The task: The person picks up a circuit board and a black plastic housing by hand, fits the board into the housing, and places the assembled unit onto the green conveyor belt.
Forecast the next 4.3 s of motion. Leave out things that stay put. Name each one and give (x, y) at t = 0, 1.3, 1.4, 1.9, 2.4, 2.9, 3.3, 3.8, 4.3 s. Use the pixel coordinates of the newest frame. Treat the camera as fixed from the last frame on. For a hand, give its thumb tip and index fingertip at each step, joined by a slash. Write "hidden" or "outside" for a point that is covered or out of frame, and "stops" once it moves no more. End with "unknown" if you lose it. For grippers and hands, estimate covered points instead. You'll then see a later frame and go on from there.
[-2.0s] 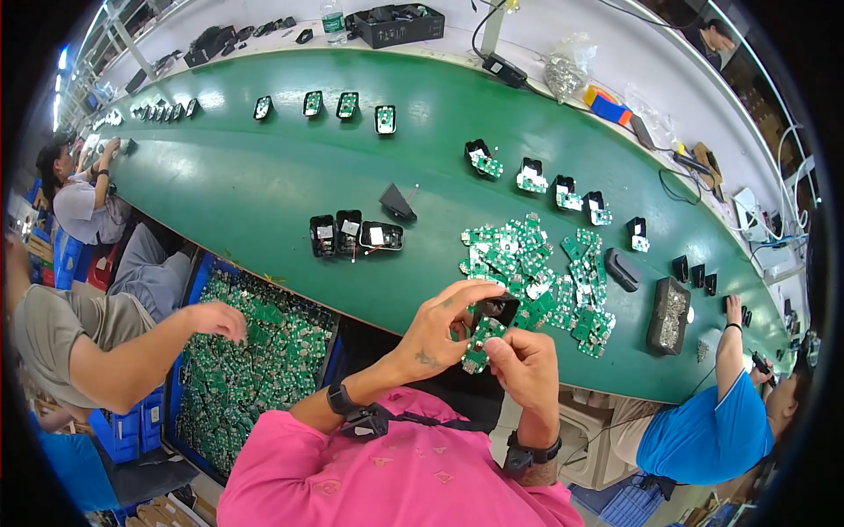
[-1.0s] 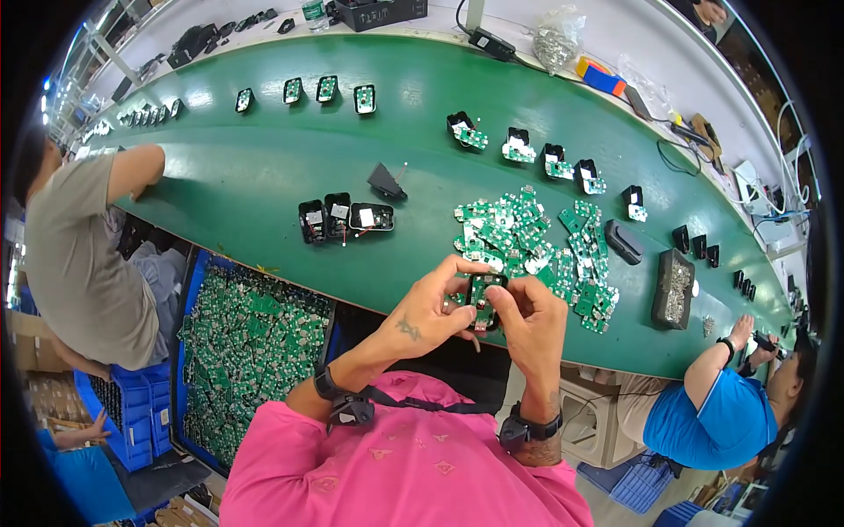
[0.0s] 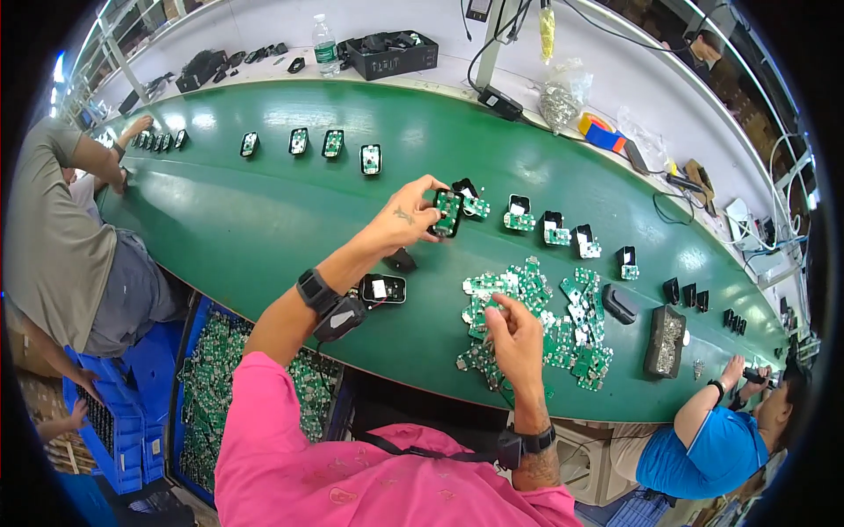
black plastic housing: (446, 213) (449, 204) (419, 180) (399, 161) (378, 163) stops
green circuit board: (446, 211) (450, 201) (419, 180) (399, 160) (378, 162) stops
black plastic housing: (466, 194) (466, 194) (466, 194) (449, 193) (436, 249) (470, 321) (467, 326) (471, 336) (487, 349)
green circuit board: (475, 206) (475, 206) (475, 206) (453, 199) (445, 264) (468, 330) (469, 344) (478, 363) (488, 374)
left hand: (437, 213)/(449, 195) (442, 202)/(447, 190) (416, 177)/(418, 167) (395, 167)/(386, 151) (436, 270)/(426, 226) (469, 339)/(477, 291) (465, 347)/(460, 301) (465, 368)/(457, 304) (471, 380)/(471, 309)
right hand: (490, 313)/(492, 298) (453, 215)/(453, 195) (469, 214)/(478, 201) (444, 212)/(466, 199) (435, 283)/(458, 248) (484, 333)/(490, 339) (498, 345)/(493, 335) (500, 369)/(501, 368) (497, 385)/(502, 381)

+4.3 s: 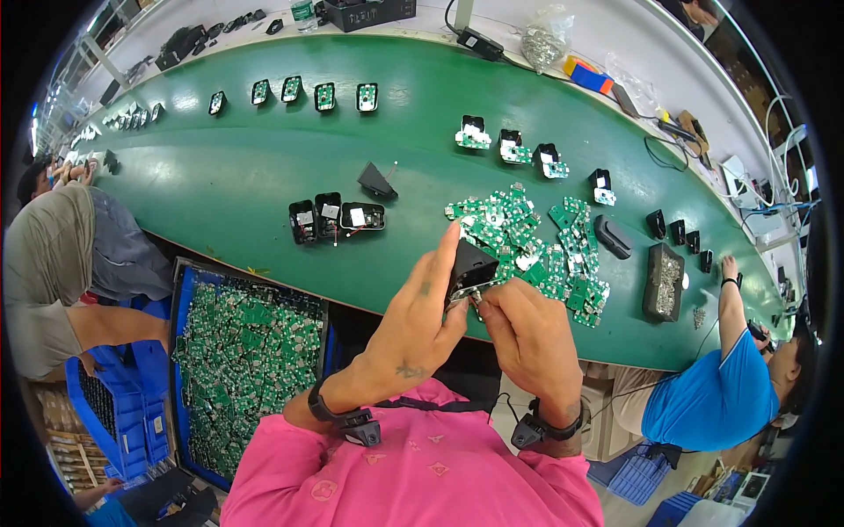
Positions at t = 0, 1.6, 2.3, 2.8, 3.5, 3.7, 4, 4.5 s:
black plastic housing: (471, 267) (427, 413) (460, 291) (459, 287) (459, 299) stops
green circuit board: (472, 291) (432, 413) (464, 300) (461, 293) (460, 302) (460, 301) (456, 292) (455, 295)
left hand: (455, 302)/(450, 221) (432, 392)/(448, 358) (449, 324)/(459, 277) (453, 307)/(458, 270) (449, 304)/(460, 280) (449, 301)/(459, 277) stops
right hand: (484, 307)/(488, 302) (443, 393)/(459, 405) (466, 297)/(482, 314) (461, 293)/(471, 287) (466, 301)/(467, 282) (467, 303)/(469, 279) (467, 298)/(471, 269) (465, 298)/(467, 269)

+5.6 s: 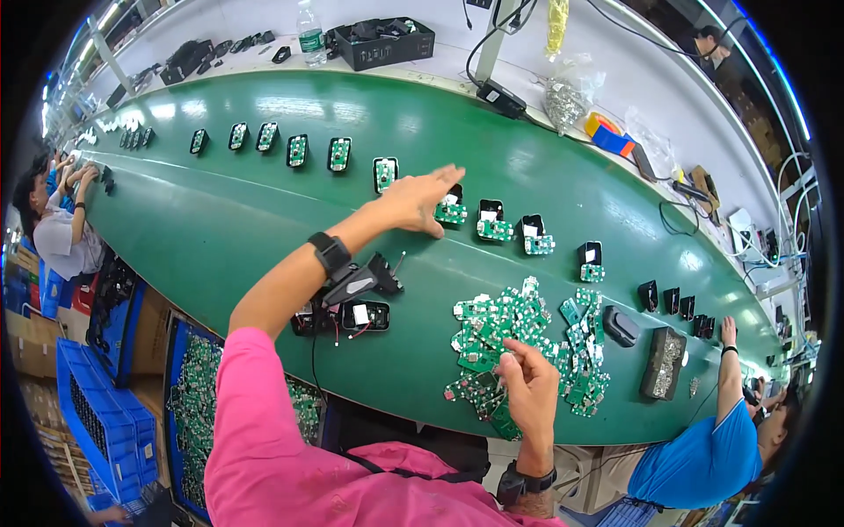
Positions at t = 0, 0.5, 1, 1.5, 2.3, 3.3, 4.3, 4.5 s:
black plastic housing: (451, 200) (474, 330) (471, 380) (466, 393) (478, 424) (476, 406) (490, 414) (477, 425)
green circuit board: (451, 212) (461, 348) (465, 397) (473, 415) (482, 440) (483, 434) (483, 436) (474, 431)
left hand: (439, 221)/(453, 171) (464, 366)/(486, 299) (465, 390)/(475, 347) (454, 405)/(468, 356) (461, 429)/(497, 394) (457, 398)/(471, 364) (456, 415)/(479, 382) (456, 422)/(478, 388)
right hand: (507, 360)/(504, 346) (477, 336)/(472, 325) (473, 390)/(474, 375) (488, 414)/(489, 413) (487, 435)/(489, 433) (474, 432)/(487, 433) (485, 421)/(491, 425) (482, 412)/(492, 418)

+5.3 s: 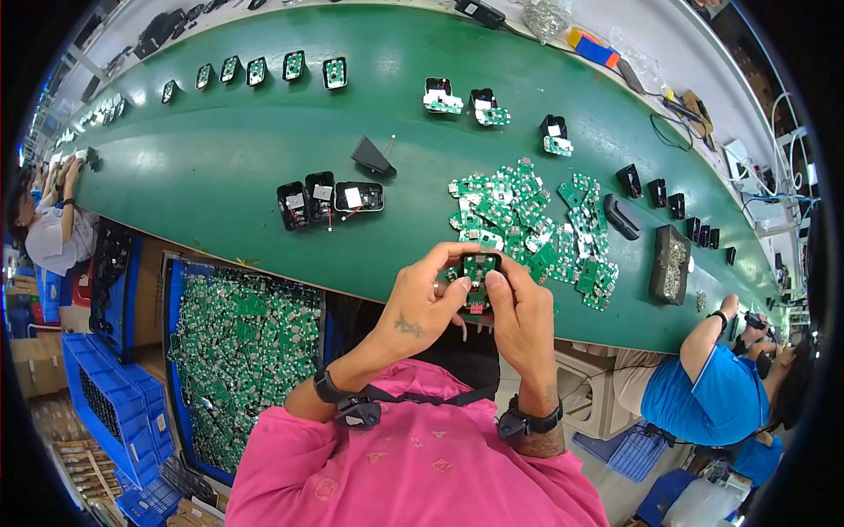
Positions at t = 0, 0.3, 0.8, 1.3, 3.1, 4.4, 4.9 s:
black plastic housing: (480, 279) (463, 266) (375, 75) (362, 72) stops
green circuit board: (480, 281) (463, 267) (375, 74) (362, 71) stops
black plastic housing: (438, 92) (438, 92) (438, 92) (426, 52) (493, 294) (456, 288) (448, 306)
green circuit board: (443, 103) (443, 103) (443, 103) (434, 62) (491, 312) (489, 322) (462, 329)
left hand: (466, 281)/(475, 247) (453, 269)/(464, 239) (373, 80)/(370, 70) (428, 127)/(437, 87) (459, 298)/(474, 238) (414, 290)/(409, 220) (429, 322)/(421, 244)
right hand: (488, 276)/(490, 256) (473, 264)/(477, 233) (449, 223)/(452, 202) (476, 211)/(475, 201) (493, 309)/(495, 308) (444, 289)/(455, 292) (421, 315)/(429, 304)

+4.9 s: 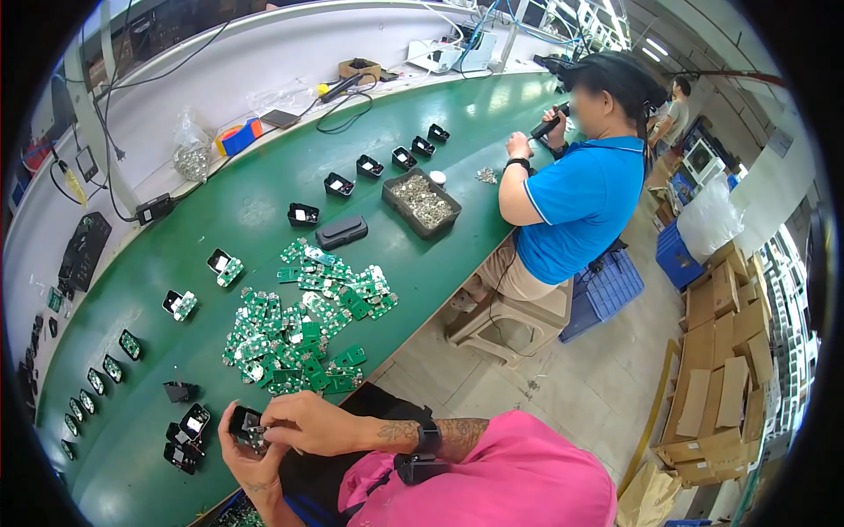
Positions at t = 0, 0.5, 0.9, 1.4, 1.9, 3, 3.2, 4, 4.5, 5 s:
black plastic housing: (245, 426) (254, 420) (251, 422) (248, 415) (175, 362) (122, 353) stops
green circuit board: (255, 431) (259, 428) (252, 423) (247, 415) (174, 361) (122, 352) stops
black plastic housing: (174, 302) (174, 302) (174, 302) (174, 302) (174, 302) (180, 356) (211, 382) (242, 401) (248, 393) (250, 382)
green circuit board: (185, 306) (185, 306) (185, 306) (185, 306) (185, 306) (195, 363) (226, 395) (257, 409) (265, 403) (276, 383)
left hand: (284, 436)/(235, 402) (269, 420)/(237, 396) (269, 434)/(246, 400) (260, 419)/(246, 395) (172, 366)/(167, 349) (186, 372)/(170, 343) (219, 398)/(196, 370) (261, 424)/(215, 390) (265, 421)/(222, 380) (256, 397)/(230, 368)
right hand: (268, 438)/(270, 427) (269, 431)/(277, 426) (265, 411)/(282, 410) (260, 404)/(249, 380) (224, 371)/(216, 344) (199, 352)/(194, 336) (232, 394)/(220, 386) (274, 408)/(272, 404) (285, 397)/(278, 398) (287, 365)/(291, 359)

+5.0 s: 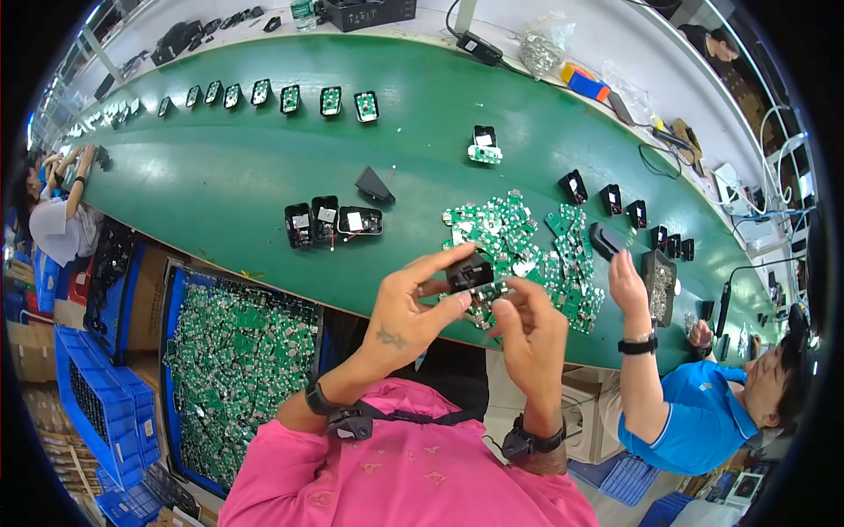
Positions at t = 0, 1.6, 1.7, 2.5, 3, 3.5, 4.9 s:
black plastic housing: (468, 274) (489, 292) (487, 293) (491, 287) (497, 295) (503, 286) (489, 286)
green circuit board: (484, 300) (482, 327) (486, 319) (491, 303) (497, 311) (504, 312) (490, 287)
left hand: (462, 293)/(467, 244) (477, 314)/(495, 264) (468, 314)/(480, 257) (480, 304)/(482, 259) (482, 302)/(491, 263) (487, 302)/(490, 254) (474, 287)/(480, 255)
right hand: (508, 298)/(511, 296) (494, 329)/(494, 344) (502, 314)/(503, 325) (502, 301)/(508, 312) (512, 307)/(507, 327) (514, 315)/(509, 333) (500, 284)/(500, 269)

